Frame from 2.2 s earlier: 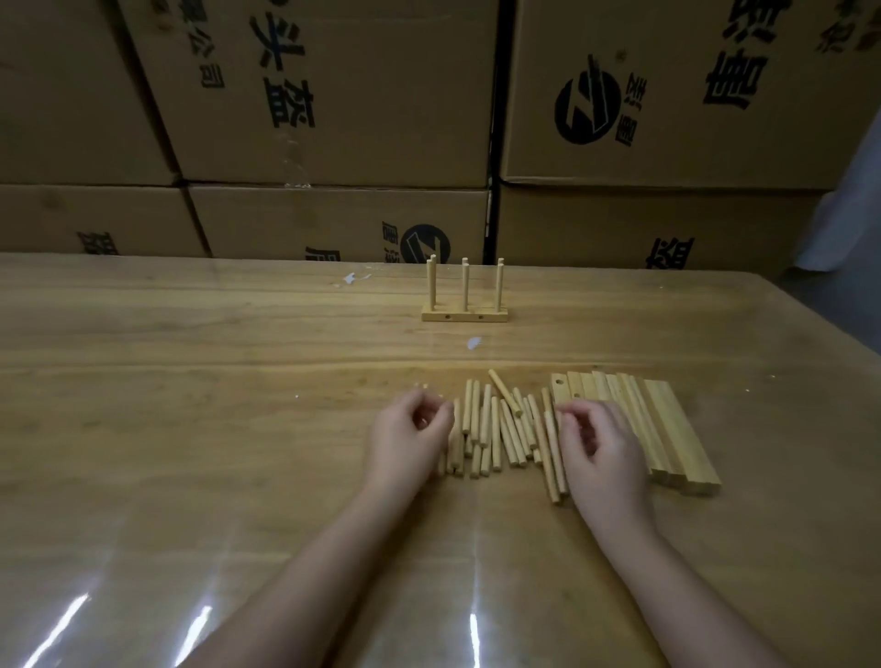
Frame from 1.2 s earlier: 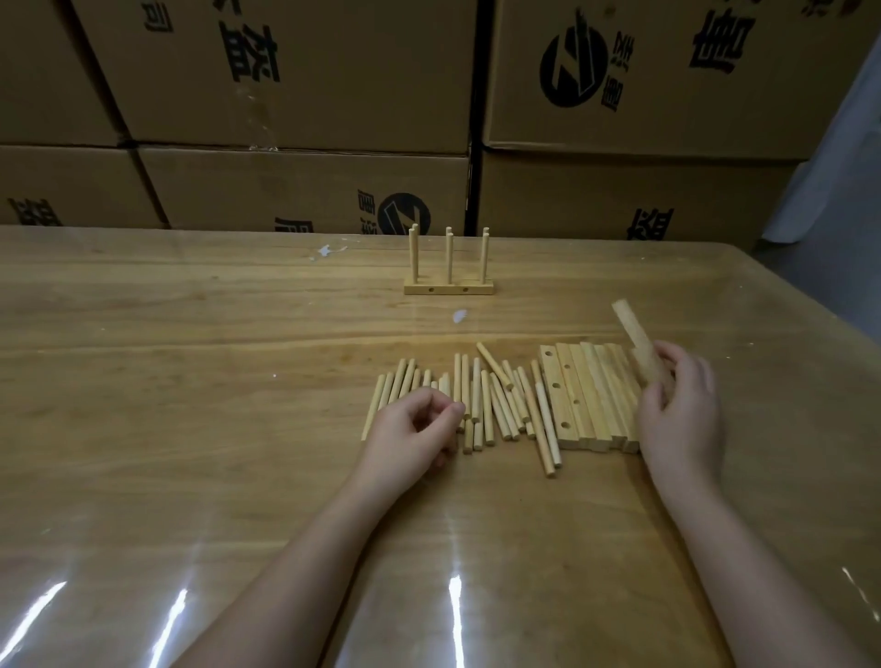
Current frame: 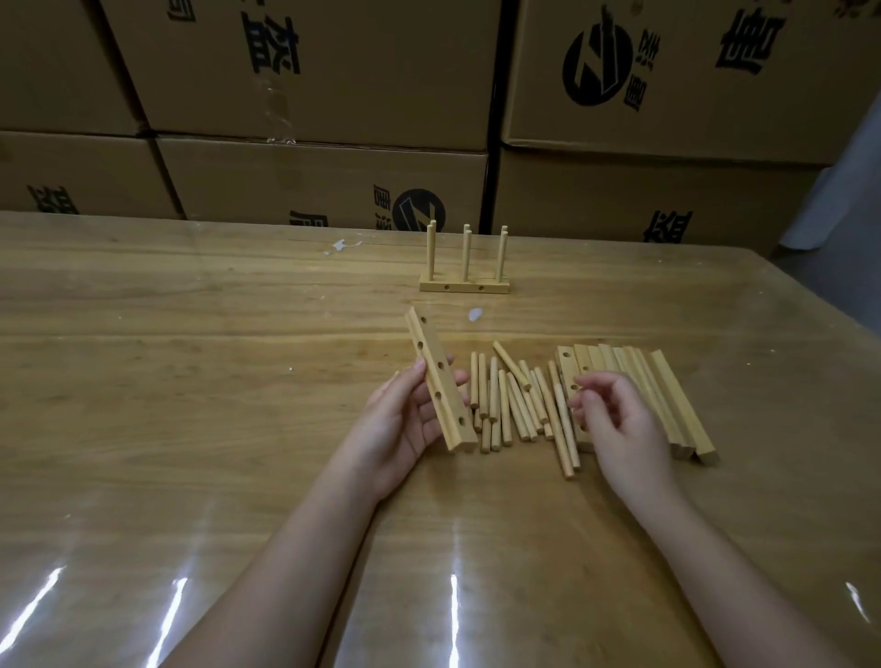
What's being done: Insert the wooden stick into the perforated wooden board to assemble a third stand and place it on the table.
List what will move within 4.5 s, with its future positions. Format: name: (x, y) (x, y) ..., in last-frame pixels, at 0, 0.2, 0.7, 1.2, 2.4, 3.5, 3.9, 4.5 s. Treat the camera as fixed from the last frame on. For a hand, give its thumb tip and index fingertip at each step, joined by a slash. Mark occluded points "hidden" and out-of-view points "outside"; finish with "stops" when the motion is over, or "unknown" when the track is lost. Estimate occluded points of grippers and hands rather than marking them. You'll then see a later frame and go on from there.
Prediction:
perforated wooden bar: (440, 379) (434, 376) (446, 383) (430, 376) (479, 404) (478, 412) stops
tan wooden dowel: (555, 423) (555, 423) (559, 418) (547, 409) (564, 379) (561, 393) stops
left hand: (428, 364)/(457, 361) (420, 361)/(449, 356) (435, 367)/(463, 363) (423, 358)/(468, 358) (479, 405)/(496, 367) (480, 411)/(498, 374) (479, 409)/(499, 373) (487, 413)/(506, 377)
right hand: (583, 394)/(571, 382) (538, 421)/(548, 383) (551, 427)/(539, 385) (534, 419)/(522, 386) (568, 392)/(554, 364) (560, 401)/(548, 383) (562, 393)/(535, 397) (557, 411)/(558, 401)

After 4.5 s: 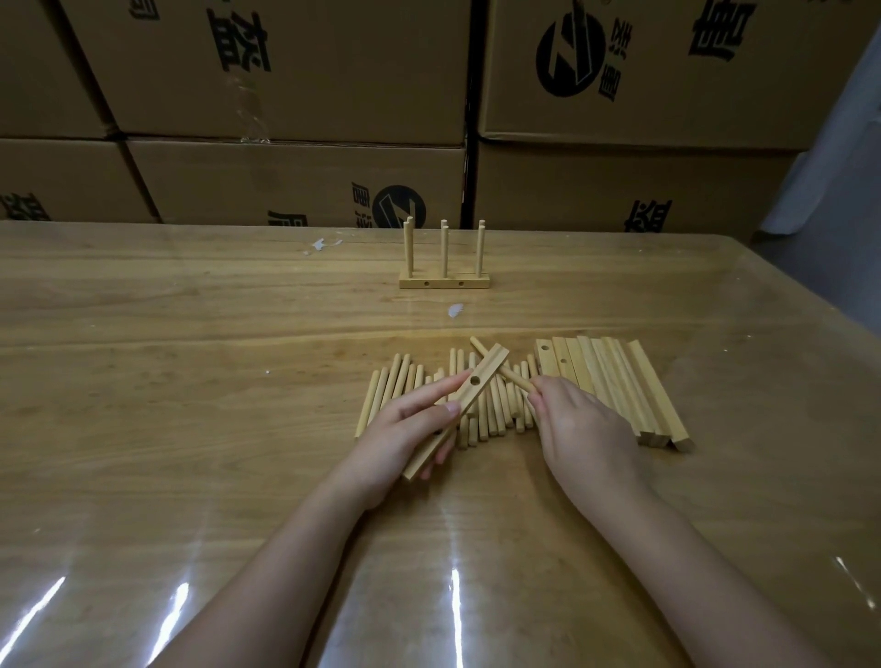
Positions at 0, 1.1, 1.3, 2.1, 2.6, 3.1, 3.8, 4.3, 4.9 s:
perforated wooden bar: (456, 410) (457, 417) (456, 418) (454, 417) (451, 417) (451, 414) (405, 388) (406, 386) (439, 398)
tan wooden dowel: (534, 390) (532, 399) (534, 404) (530, 402) (528, 404) (530, 403) (459, 308) (459, 303) (466, 307)
pale wooden dowel: hidden hidden hidden hidden hidden hidden (528, 415) (522, 420) (489, 403)
left hand: (460, 409)/(480, 373) (462, 413)/(484, 375) (459, 414)/(483, 376) (456, 410)/(481, 377) (452, 412)/(480, 380) (450, 406)/(476, 375) (405, 369)/(447, 378) (405, 364)/(442, 371) (437, 398)/(460, 383)
right hand: (533, 404)/(534, 394) (533, 391)/(511, 418) (532, 398)/(517, 421) (526, 397)/(515, 405) (528, 394)/(507, 420) (525, 388)/(500, 401) (508, 426)/(522, 392) (525, 424)/(528, 420) (504, 410)/(490, 389)

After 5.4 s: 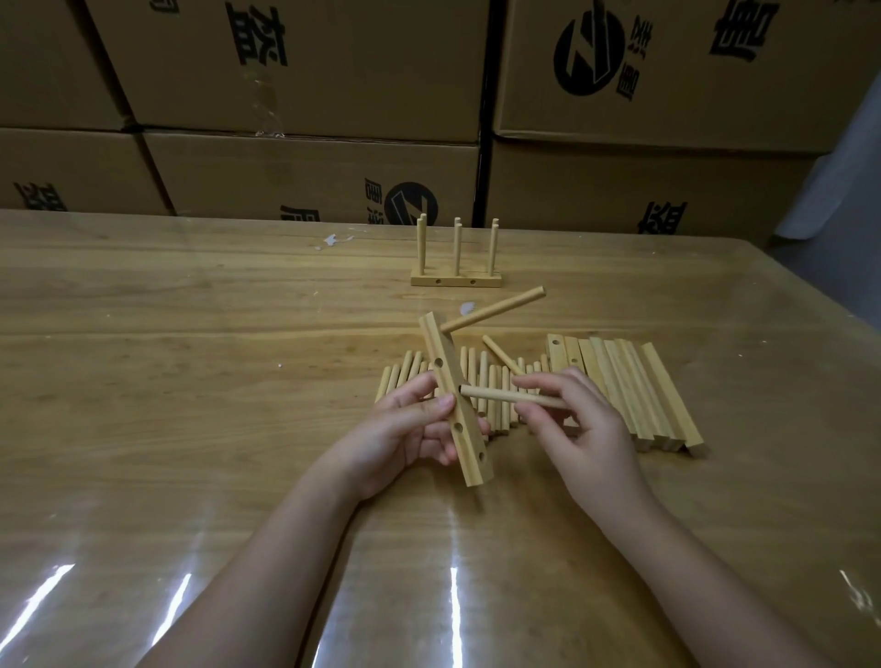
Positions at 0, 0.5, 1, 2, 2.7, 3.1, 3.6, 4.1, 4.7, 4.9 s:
perforated wooden bar: (454, 399) (458, 402) (461, 412) (464, 411) (471, 423) (472, 425) (471, 428) (472, 432) (462, 413) (461, 414)
tan wooden dowel: (493, 309) (502, 315) (510, 327) (511, 326) (522, 344) (522, 345) (523, 353) (528, 359) (519, 341) (520, 345)
pale wooden dowel: (513, 397) (523, 394) (529, 397) (520, 411) (529, 412) (526, 414) (528, 419) (529, 424) (523, 394) (523, 397)
left hand: (458, 401)/(476, 384) (461, 407)/(478, 391) (467, 417)/(478, 403) (472, 412)/(483, 396) (475, 430)/(477, 419) (477, 431)/(479, 418) (476, 433)/(483, 419) (477, 439)/(478, 430) (468, 413)/(484, 410) (468, 412)/(482, 413)
right hand: (516, 404)/(508, 383) (521, 403)/(517, 386) (526, 402)/(518, 389) (515, 418)/(494, 386) (523, 415)/(507, 403) (522, 415)/(506, 404) (521, 423)/(506, 407) (519, 428)/(504, 418) (548, 382)/(545, 379) (551, 383)/(547, 396)

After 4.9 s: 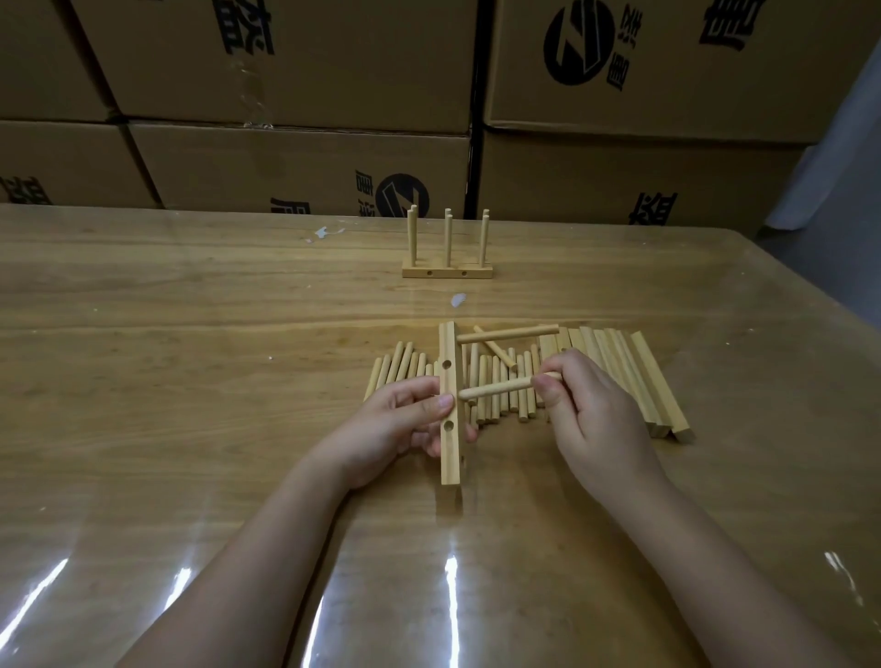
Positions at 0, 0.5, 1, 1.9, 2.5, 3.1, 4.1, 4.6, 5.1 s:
perforated wooden bar: (450, 402) (449, 405) (448, 404) (442, 381) (441, 378) (440, 377) (406, 343) (418, 352) (421, 351)
tan wooden dowel: (508, 333) (505, 338) (502, 334) (473, 302) (470, 300) (467, 299) (380, 258) (413, 262) (426, 260)
pale wooden dowel: (511, 384) (509, 390) (507, 390) (488, 343) (486, 339) (483, 337) (430, 302) (453, 314) (464, 313)
yellowish wooden dowel: (494, 347) (494, 347) (494, 347) (494, 347) (494, 347) (513, 362) (509, 381) (519, 382) (521, 383)
left hand: (457, 400)/(471, 401) (452, 406)/(464, 415) (454, 406)/(467, 409) (443, 376)/(463, 379) (439, 372)/(463, 373) (440, 370)/(460, 371) (410, 349)/(427, 334) (442, 382)/(433, 323) (443, 379)/(455, 355)
right hand: (538, 370)/(535, 383) (535, 380)/(528, 392) (531, 383)/(525, 394) (501, 398)/(496, 364) (504, 388)/(501, 365) (513, 396)/(515, 385) (512, 391)/(510, 380) (513, 392)/(522, 380) (517, 385)/(498, 375)

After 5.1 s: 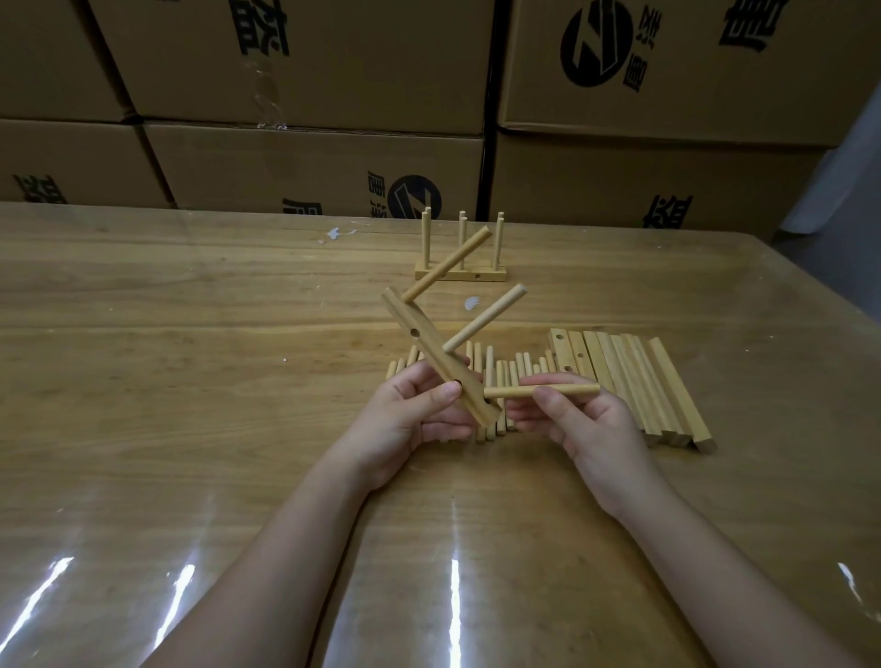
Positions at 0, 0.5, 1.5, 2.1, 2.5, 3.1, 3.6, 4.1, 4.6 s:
perforated wooden bar: (440, 357) (439, 362) (445, 363) (449, 364) (452, 368) (458, 373) (462, 377) (463, 371) (457, 366)
tan wooden dowel: (446, 264) (438, 271) (455, 271) (470, 274) (479, 282) (493, 292) (504, 301) (509, 309) (501, 296)
pale wooden dowel: (485, 318) (476, 316) (485, 319) (499, 331) (505, 339) (514, 351) (519, 360) (519, 358) (513, 346)
yellowish wooden dowel: (542, 391) (542, 394) (536, 406) (534, 409) (534, 414) (531, 421) (531, 426) (528, 423) (528, 410)
left hand: (463, 386)/(474, 361) (461, 387)/(470, 365) (464, 386)/(478, 362) (469, 397)/(480, 369) (472, 400)/(479, 373) (473, 408)/(480, 384) (478, 414)/(481, 395) (473, 402)/(482, 397) (467, 394)/(484, 378)
right hand: (538, 393)/(517, 382) (536, 395)/(516, 387) (521, 407)/(505, 372) (524, 408)/(509, 400) (524, 410)/(507, 406) (529, 424)/(508, 416) (525, 433)/(505, 423) (516, 422)/(500, 412) (529, 406)/(534, 398)

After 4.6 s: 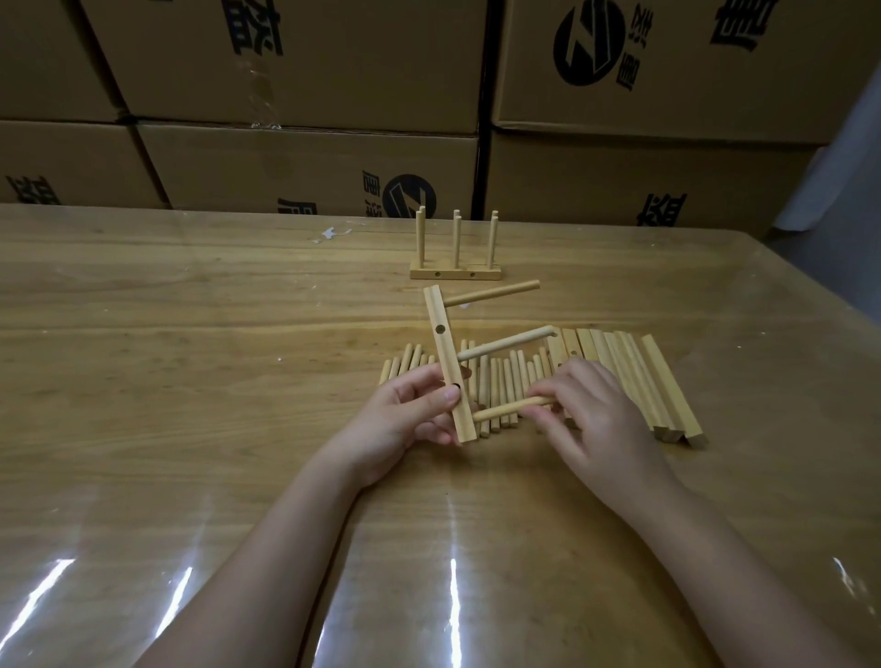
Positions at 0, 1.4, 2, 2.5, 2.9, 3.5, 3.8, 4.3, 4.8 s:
perforated wooden bar: (450, 364) (458, 370) (465, 398) (468, 395) (476, 403) stops
tan wooden dowel: (493, 293) (506, 300) (542, 333) (555, 359) (567, 363) (558, 375) (557, 378) stops
pale wooden dowel: (505, 343) (515, 357) (520, 378) (519, 392) (526, 416) (520, 408) (522, 412) (524, 413) (530, 421)
yellowish wooden dowel: (520, 406) (522, 422) (502, 439) (477, 438) (483, 464) (476, 458) (478, 462) (486, 463) (498, 469)
left hand: (459, 391)/(477, 375) (469, 399)/(479, 390) (458, 409)/(492, 406) (457, 388)/(487, 375) (474, 395)/(499, 380) (475, 409)/(500, 384) (472, 415)/(496, 381) (479, 417)/(498, 380) (479, 423)/(494, 382)
right hand: (521, 402)/(527, 394) (506, 421)/(507, 421) (592, 353)/(607, 295) (581, 363)/(565, 348) (594, 356)/(579, 350) (555, 388)/(553, 364) (553, 388)/(548, 367) (551, 388)/(546, 369) (551, 380)/(540, 367)

